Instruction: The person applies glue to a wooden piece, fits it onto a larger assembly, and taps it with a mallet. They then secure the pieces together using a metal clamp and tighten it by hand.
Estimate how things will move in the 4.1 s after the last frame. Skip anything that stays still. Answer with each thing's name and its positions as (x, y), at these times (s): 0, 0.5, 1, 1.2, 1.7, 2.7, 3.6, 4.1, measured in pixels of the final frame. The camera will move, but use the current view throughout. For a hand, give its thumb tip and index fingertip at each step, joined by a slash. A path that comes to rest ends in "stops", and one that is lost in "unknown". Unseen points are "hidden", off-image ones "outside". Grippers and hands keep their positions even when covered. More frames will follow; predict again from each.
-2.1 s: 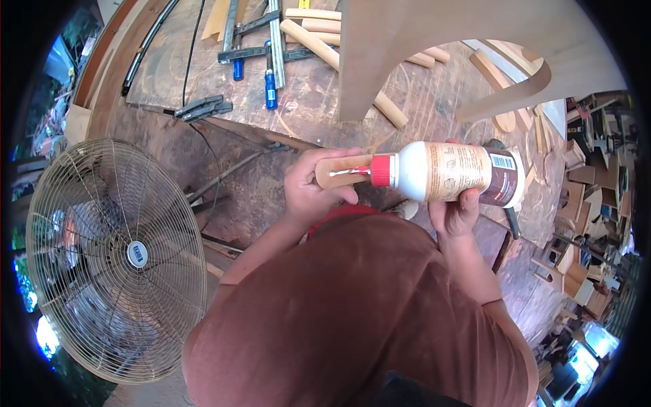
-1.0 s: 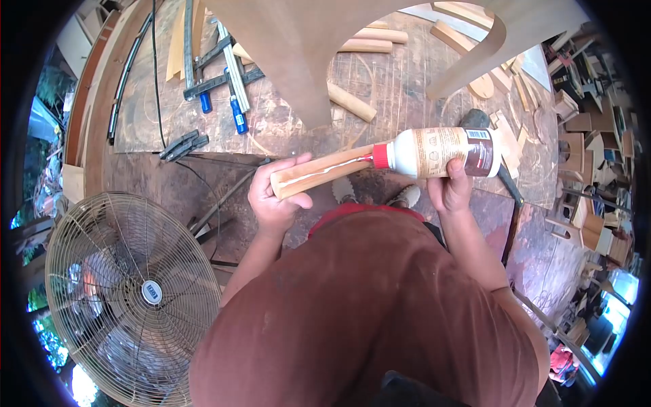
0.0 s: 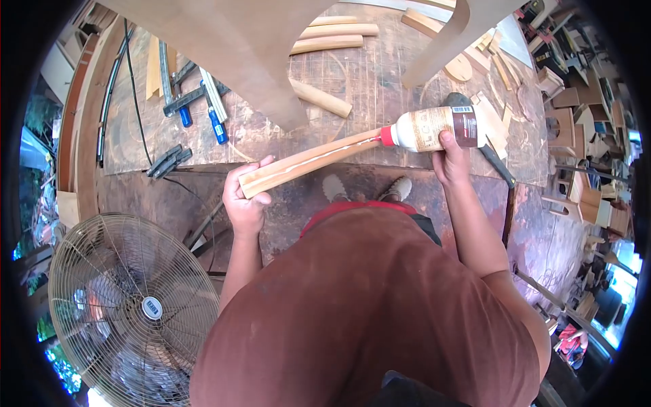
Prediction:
glue bottle with red cap: (435, 129) (447, 124) (456, 123) (457, 123) (461, 120) (424, 121) (396, 124) (369, 128)
long rounded wooden rail with groove: (313, 160) (323, 153) (328, 150) (328, 150) (326, 148) (307, 154) (300, 158) (288, 164)
left hand: (265, 202)/(252, 162) (261, 194)/(250, 160) (256, 190)/(248, 159) (255, 189)/(247, 158) (251, 184)/(246, 159) (251, 186)/(247, 158) (261, 186)/(253, 159) (270, 190)/(256, 158)
right hand: (443, 130)/(445, 113) (452, 124)/(458, 111) (462, 121)/(468, 109) (461, 121)/(468, 109) (460, 120)/(469, 107) (428, 123)/(432, 105) (403, 127)/(401, 108) (379, 132)/(371, 107)

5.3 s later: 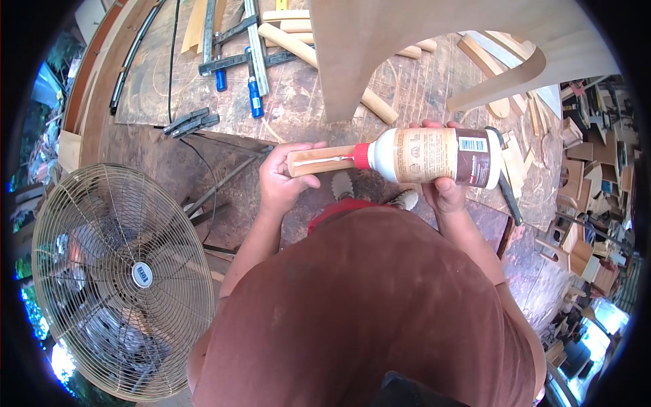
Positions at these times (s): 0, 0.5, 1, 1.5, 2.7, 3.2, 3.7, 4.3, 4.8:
glue bottle with red cap: (432, 156) (447, 151) (510, 158) (553, 204) hidden (557, 191) stops
long rounded wooden rail with groove: (338, 158) (345, 155) (382, 151) (395, 146) (617, 158) hidden hidden hidden hidden
left hand: (318, 181)/(307, 142) (319, 179)/(305, 140) (317, 177)/(305, 135) (307, 156)/(294, 111) unknown
right hand: (442, 181)/(448, 115) (461, 168)/(458, 119) (536, 164)/(509, 133) (554, 193)/(561, 191) (621, 233)/(627, 248) unknown

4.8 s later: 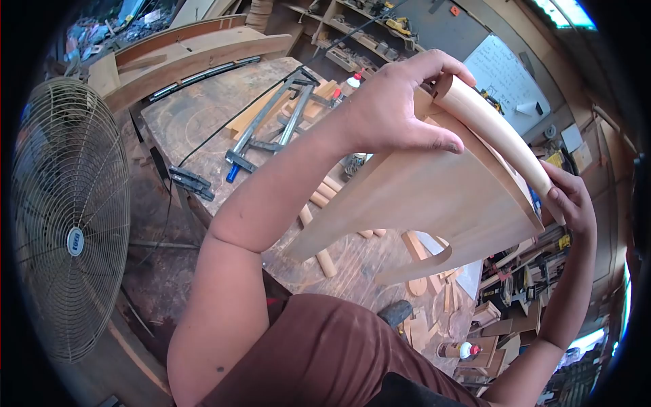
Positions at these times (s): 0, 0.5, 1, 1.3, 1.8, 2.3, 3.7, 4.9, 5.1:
long rounded wooden rail with groove: (503, 137) (496, 133) (493, 138) (494, 141) (501, 149) (516, 165) (534, 193) stops
left hand: (457, 146)/(469, 82) (452, 145)/(465, 85) (455, 148)/(464, 84) (452, 150)/(457, 86) (448, 142)/(462, 88) (473, 172)/(501, 136) (508, 222)/(511, 171) (517, 224)/(524, 188) (518, 228)/(521, 185)
right hand: (549, 191)/(537, 163) (544, 189)/(535, 160) (531, 197)/(533, 156) (523, 202)/(531, 153) (517, 203)/(529, 157) (524, 201)/(530, 162) (534, 241)/(541, 216) (536, 237)/(538, 214) (538, 237)/(534, 219)

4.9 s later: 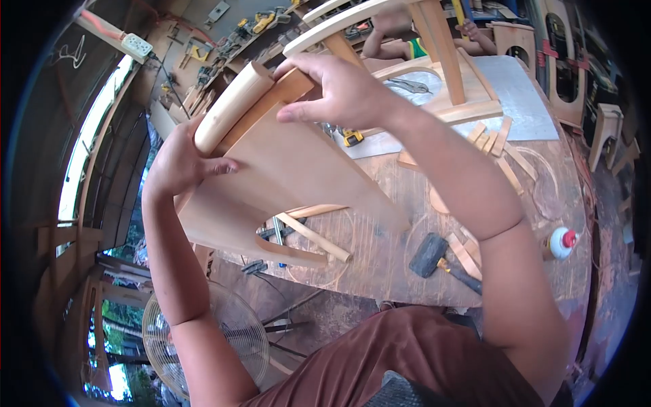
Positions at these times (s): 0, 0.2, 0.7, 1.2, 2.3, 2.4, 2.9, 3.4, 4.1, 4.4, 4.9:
long rounded wooden rail with groove: (213, 127) (208, 134) (203, 137) (205, 138) (204, 144) (205, 143) (208, 143) (207, 144) (203, 141) (204, 143) (212, 124)
left hand: (240, 168)/(228, 121) (240, 172)/(225, 124) (235, 174)/(218, 131) (236, 165)/(221, 129) (238, 178)/(223, 132) (239, 178)/(223, 134) (238, 177)/(226, 130) (246, 175)/(216, 122) (250, 169)/(211, 126) (254, 168)/(214, 123) (235, 161)/(217, 114)
right hand: (278, 119)/(277, 78) (274, 117)/(275, 96) (272, 117)/(281, 88) (276, 114)/(289, 86) (230, 103)/(245, 84) (233, 102)/(242, 81) (248, 109)/(261, 82) (285, 163)/(298, 128) (286, 160)/(299, 132) (285, 160)/(297, 127) (418, 207)/(427, 182)

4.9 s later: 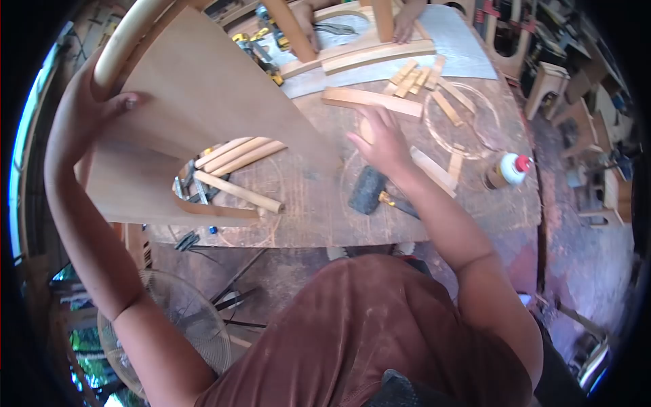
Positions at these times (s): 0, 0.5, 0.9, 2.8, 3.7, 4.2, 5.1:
long rounded wooden rail with groove: (114, 59) (93, 111) (91, 113) hidden (89, 144) (98, 108) (91, 126)
black rubber mallet: (387, 198) (371, 199) hidden hidden (40, 168) outside outside
left hand: (136, 95)/(121, 50) (104, 155)/(94, 121) (104, 155)/(95, 122) unknown
right hand: (353, 134)/(361, 105) (387, 202)/(391, 188) unknown

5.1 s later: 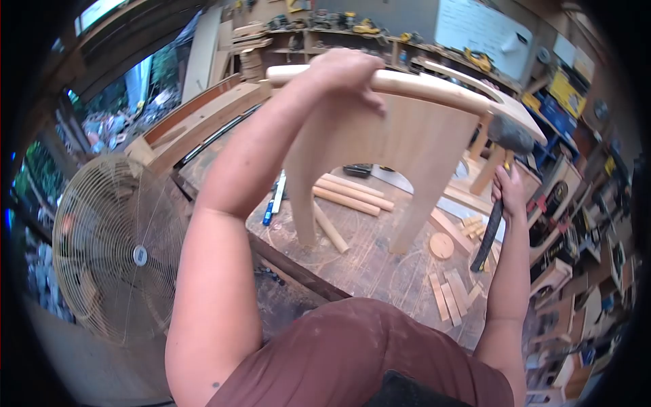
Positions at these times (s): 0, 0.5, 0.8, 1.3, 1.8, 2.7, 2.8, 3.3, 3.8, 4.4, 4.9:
long rounded wooden rail with groove: (392, 81) (383, 85) (386, 86) (378, 84) (381, 84) (411, 89) (424, 90) (424, 89) (424, 88) (400, 84) (384, 84)
black rubber mallet: (508, 160) (517, 163) (526, 163) (504, 162) (521, 163) (441, 269) (428, 278) (444, 276) (444, 276) (444, 276) (434, 274)
left hand: (374, 108)/(368, 73) (286, 79)/(290, 53) (295, 83)/(297, 68) (283, 74)/(291, 67) (287, 78)/(291, 66) (335, 89)/(327, 72) (360, 98)/(346, 74) (373, 100)/(346, 76) (375, 100)/(348, 77) (314, 93)/(304, 74) (285, 77)/(287, 64)
right hand: (497, 164)/(500, 169) (508, 166)/(508, 168) (514, 163)/(514, 166) (494, 169)/(496, 172) (509, 164)/(512, 170) (435, 277)/(439, 266) (426, 287)/(428, 278) (451, 313)/(437, 295) (501, 354)/(469, 354) (422, 292)/(434, 273) (424, 284)/(432, 272)

